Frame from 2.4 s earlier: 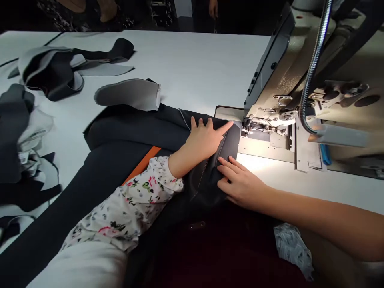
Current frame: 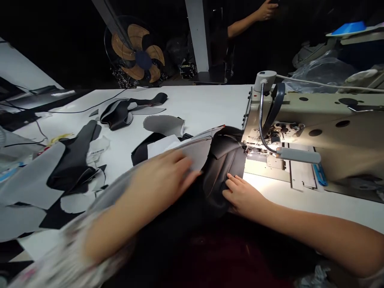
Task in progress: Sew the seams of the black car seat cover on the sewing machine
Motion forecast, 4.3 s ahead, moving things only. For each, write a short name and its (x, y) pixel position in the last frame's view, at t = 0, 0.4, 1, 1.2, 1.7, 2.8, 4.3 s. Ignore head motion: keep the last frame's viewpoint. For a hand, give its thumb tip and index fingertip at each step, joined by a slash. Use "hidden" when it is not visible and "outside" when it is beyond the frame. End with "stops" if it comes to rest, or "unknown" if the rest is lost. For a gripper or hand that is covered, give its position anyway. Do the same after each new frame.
black car seat cover with grey backing: (195, 180) (185, 165) (180, 173) (180, 170) (188, 168) (193, 169) (196, 164)
left hand: (191, 169)/(187, 164) (226, 141)/(224, 134) (212, 180)/(220, 169) (218, 165)/(219, 167) (228, 169)/(231, 166) (239, 166)/(243, 163) (240, 163)/(241, 166)
right hand: (225, 204)/(225, 196) (230, 201)/(226, 198) (228, 200)/(224, 198) (227, 199)/(221, 191) (231, 200)/(225, 195) (235, 202)/(232, 202) (235, 192)/(233, 189)

